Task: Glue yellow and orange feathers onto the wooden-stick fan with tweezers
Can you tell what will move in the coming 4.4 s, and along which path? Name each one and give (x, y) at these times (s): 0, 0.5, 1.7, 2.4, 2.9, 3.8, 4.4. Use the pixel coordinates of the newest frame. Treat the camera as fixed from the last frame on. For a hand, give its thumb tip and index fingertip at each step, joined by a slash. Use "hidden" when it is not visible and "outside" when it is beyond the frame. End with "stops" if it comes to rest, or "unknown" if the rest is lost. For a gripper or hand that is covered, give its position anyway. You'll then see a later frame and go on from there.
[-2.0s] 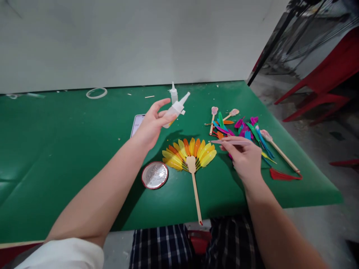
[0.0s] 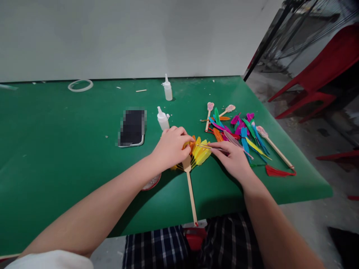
white glue bottle with yellow label: (163, 120) (163, 120) (163, 120) (163, 120) (163, 120) (165, 115) (93, 77)
pink tweezers: (215, 149) (214, 148) (214, 148) (222, 144) (222, 144) (225, 141) (224, 141)
left hand: (189, 144)/(194, 142) (186, 148)/(195, 144) (187, 149)/(197, 147) (187, 148)/(196, 144) (189, 146)/(198, 143) (169, 121)/(160, 94) (117, 94)/(104, 69)
right hand: (211, 149)/(206, 146) (211, 149)/(206, 145) (211, 149)/(206, 146) (218, 144)/(215, 141) (218, 144)/(215, 140) (221, 141)/(219, 137) (222, 140)/(219, 136)

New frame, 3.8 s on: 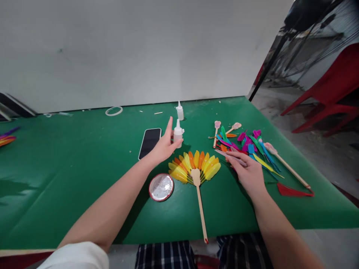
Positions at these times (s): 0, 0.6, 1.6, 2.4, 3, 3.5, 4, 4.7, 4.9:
white glue bottle with yellow label: (178, 134) (139, 119) (76, 113) (82, 109) (72, 111) (69, 112) (70, 115) (92, 119) (123, 148)
pink tweezers: (232, 158) (231, 157) (236, 156) (235, 156) (236, 157) (236, 157) (236, 157) (200, 154) (178, 170)
left hand: (182, 140)/(175, 118) (151, 127)/(145, 113) (63, 73)/(101, 105) (64, 67)/(99, 102) (61, 70)/(85, 102) (53, 65)/(86, 104) (44, 62)/(89, 103) (67, 91)/(97, 116) (112, 129)/(129, 142)
right hand: (228, 158)/(226, 154) (229, 157)/(226, 153) (232, 156)/(233, 151) (232, 156)/(234, 152) (232, 156)/(233, 152) (232, 156)/(233, 152) (232, 156)/(233, 152) (196, 153)/(193, 148) (173, 171)/(172, 168)

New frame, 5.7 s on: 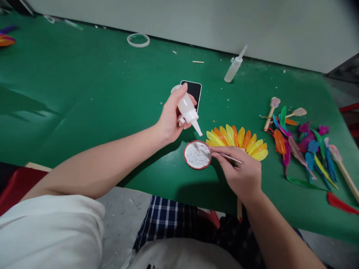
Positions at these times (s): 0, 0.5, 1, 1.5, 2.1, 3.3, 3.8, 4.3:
pink tweezers: (223, 155) (213, 158) (210, 158) (210, 158) (211, 157) (220, 152) stops
left hand: (179, 77)/(194, 105) (179, 76)/(194, 104) (185, 78)/(194, 103) (185, 79)/(194, 103) (186, 81)/(194, 103) (180, 75)/(193, 105) (183, 81)/(195, 105) (186, 83)/(194, 106)
right hand: (215, 154)/(210, 151) (206, 157)/(202, 154) (205, 157)/(199, 154) (205, 156)/(199, 154) (205, 157)/(200, 155) (213, 151)/(208, 148) (213, 153)/(208, 152) (212, 153)/(208, 153)

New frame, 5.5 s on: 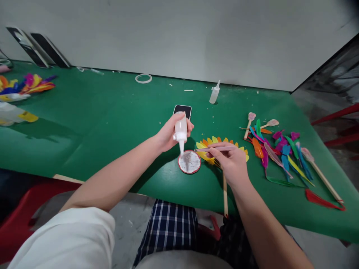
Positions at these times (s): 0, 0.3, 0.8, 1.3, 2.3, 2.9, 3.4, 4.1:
white glue bottle with yellow label: (181, 130) (180, 147) (186, 154) (227, 77) (280, 73) (279, 79) (274, 82) (289, 88)
pink tweezers: (215, 149) (217, 148) (246, 144) (284, 136) (312, 144) stops
left hand: (186, 112)/(189, 128) (193, 136)/(189, 149) (198, 148)/(192, 157) (216, 44)/(210, 90) (240, 35)/(249, 85) (242, 40)/(248, 87) (241, 42)/(244, 89) (256, 50)/(253, 95)
right hand: (210, 148)/(209, 149) (209, 148)/(209, 149) (238, 142)/(238, 140) (280, 134)/(278, 133) (294, 142)/(302, 137) (291, 143)/(307, 137) (293, 142)/(302, 136) (294, 138)/(303, 133)

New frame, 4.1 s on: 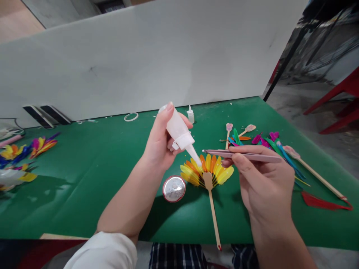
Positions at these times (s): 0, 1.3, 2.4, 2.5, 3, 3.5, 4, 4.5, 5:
white glue bottle with yellow label: (179, 131) (191, 139) stops
pink tweezers: (242, 155) (237, 149) (232, 161) (231, 161) stops
left hand: (170, 100)/(187, 126) (195, 145)/(190, 136) (190, 137)/(197, 137) (195, 145)/(202, 148) (197, 156)/(204, 159) (200, 157)/(209, 158) (204, 159)/(214, 160) stops
right hand: (232, 154)/(233, 149) (230, 148)/(227, 149) (228, 162)/(223, 160) (227, 162)/(222, 160) (228, 164)/(222, 162) stops

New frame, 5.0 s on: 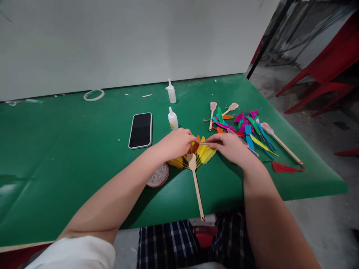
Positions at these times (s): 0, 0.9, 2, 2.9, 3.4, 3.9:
white glue bottle with yellow label: (173, 120) (173, 120) (173, 120) (171, 116) (145, 83) (91, 78)
pink tweezers: (213, 143) (217, 137) (217, 136) (216, 135) (216, 134) (210, 133)
left hand: (187, 142)/(198, 143) (186, 141)/(196, 143) (188, 139)/(198, 139) (176, 123)/(171, 107) (147, 86)/(147, 77) (55, 41)/(107, 78)
right hand: (211, 144)/(205, 143) (217, 138)/(211, 136) (216, 138)/(211, 135) (215, 135)/(209, 133) (215, 134)/(209, 129) (209, 134)/(204, 130)

